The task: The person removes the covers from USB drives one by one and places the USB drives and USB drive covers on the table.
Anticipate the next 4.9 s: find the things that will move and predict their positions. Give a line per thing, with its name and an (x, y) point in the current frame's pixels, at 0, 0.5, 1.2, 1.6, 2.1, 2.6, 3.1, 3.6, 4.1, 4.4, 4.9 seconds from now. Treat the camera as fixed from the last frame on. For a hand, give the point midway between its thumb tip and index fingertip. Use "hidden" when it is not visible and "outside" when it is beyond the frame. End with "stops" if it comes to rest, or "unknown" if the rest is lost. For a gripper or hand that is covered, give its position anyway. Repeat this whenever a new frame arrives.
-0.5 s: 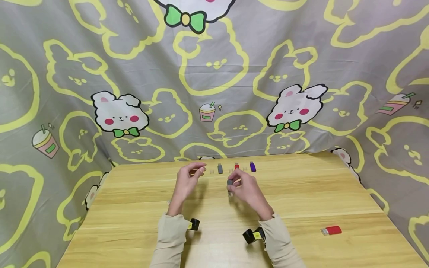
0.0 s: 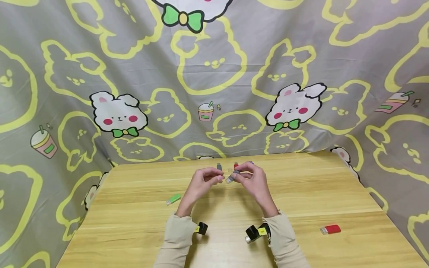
gray USB drive: (232, 177) (228, 177) (227, 179) (226, 179) (226, 181) (231, 180) (218, 175) (204, 168) (199, 172) stops
clear USB cover: (228, 181) (224, 178) (223, 178) (223, 178) (222, 178) (211, 174) (188, 170) (185, 172) stops
left hand: (223, 177) (226, 178) (225, 178) (224, 178) (223, 179) (210, 174) (187, 168) (184, 170) stops
right hand: (234, 174) (232, 176) (228, 181) (227, 181) (227, 182) (233, 182) (217, 176) (204, 166) (199, 170) (200, 168) (215, 174)

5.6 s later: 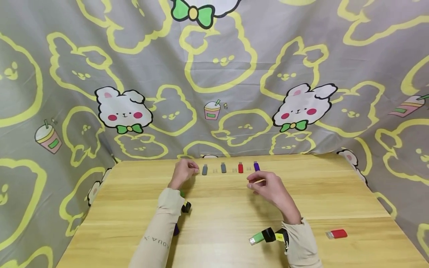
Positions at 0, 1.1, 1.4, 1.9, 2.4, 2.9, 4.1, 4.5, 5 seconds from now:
green USB drive: (257, 238) (257, 238) (257, 238) (257, 238) (255, 239) (254, 237) (242, 184) (240, 186) (239, 187)
clear USB cover: (252, 241) (252, 241) (252, 241) (252, 241) (252, 241) (251, 239) (238, 181) (237, 183) (236, 184)
left hand: (198, 171) (201, 167) (202, 170) (207, 175) (207, 175) (210, 176) (232, 182) (238, 185) (237, 185)
right hand: (249, 184) (258, 183) (253, 185) (254, 222) (262, 234) (262, 236) (244, 187) (241, 189) (240, 190)

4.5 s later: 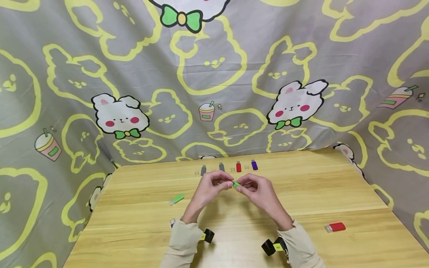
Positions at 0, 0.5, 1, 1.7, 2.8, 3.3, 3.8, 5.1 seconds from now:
green USB drive: (237, 185) (236, 185) (236, 185) (234, 184) (260, 175) (260, 181) stops
clear USB cover: (233, 182) (233, 183) (232, 183) (231, 182) (214, 177) (220, 181) (229, 186) (253, 183)
left hand: (234, 183) (233, 184) (233, 183) (230, 181) (215, 177) (221, 182) (230, 187) (256, 183)
right hand: (237, 188) (237, 188) (236, 187) (237, 187) (262, 174) (262, 180) (262, 181) (310, 166)

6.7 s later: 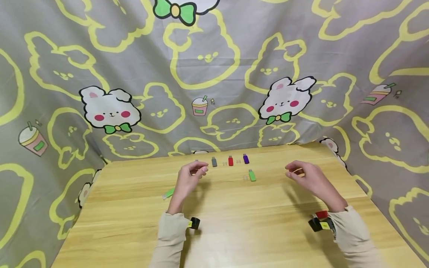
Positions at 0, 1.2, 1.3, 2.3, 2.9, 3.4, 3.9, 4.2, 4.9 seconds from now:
red USB drive: (322, 214) (321, 217) (320, 216) (270, 180) (242, 168) (230, 170) (226, 173) (226, 174) (236, 168)
clear USB cover: hidden (315, 218) (315, 217) (266, 180) (237, 168) (226, 170) (221, 173) (222, 175) (211, 170)
left hand: (207, 167) (205, 168) (205, 168) (209, 170) (215, 171) (220, 172) (223, 174) (223, 174) (211, 170)
right hand: (287, 173) (320, 222) (320, 221) (268, 184) (240, 170) (230, 172) (225, 175) (226, 175) (235, 169)

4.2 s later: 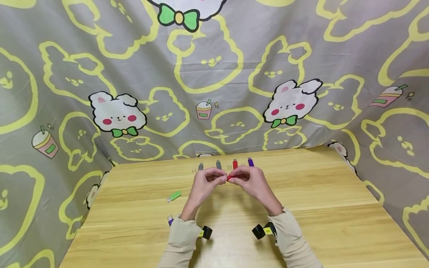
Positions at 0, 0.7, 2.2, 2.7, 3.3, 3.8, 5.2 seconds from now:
red USB drive: (229, 178) (240, 172) (237, 182) stops
clear USB cover: (225, 178) (214, 173) (217, 176) (223, 178) (232, 181) (232, 182) hidden
left hand: (227, 178) (214, 173) (217, 178) (223, 179) (233, 181) (233, 180) (168, 162)
right hand: (229, 179) (239, 173) (237, 180) (252, 165) (272, 161) (270, 161) (217, 176)

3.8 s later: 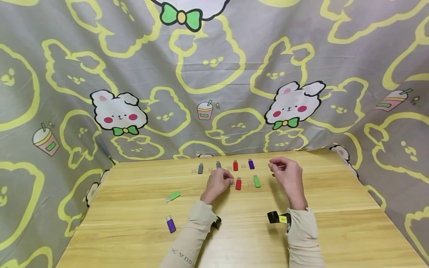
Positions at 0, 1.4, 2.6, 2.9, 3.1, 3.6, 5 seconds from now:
green USB drive: (174, 196) (174, 196) (170, 198) (173, 197) (178, 192) (195, 182) (217, 175)
left hand: (233, 181) (169, 162) (144, 173) (146, 172) (149, 172) (155, 169) (214, 172)
right hand: (271, 163) (217, 177) (169, 201) (172, 199) (176, 195) (193, 186) (218, 176)

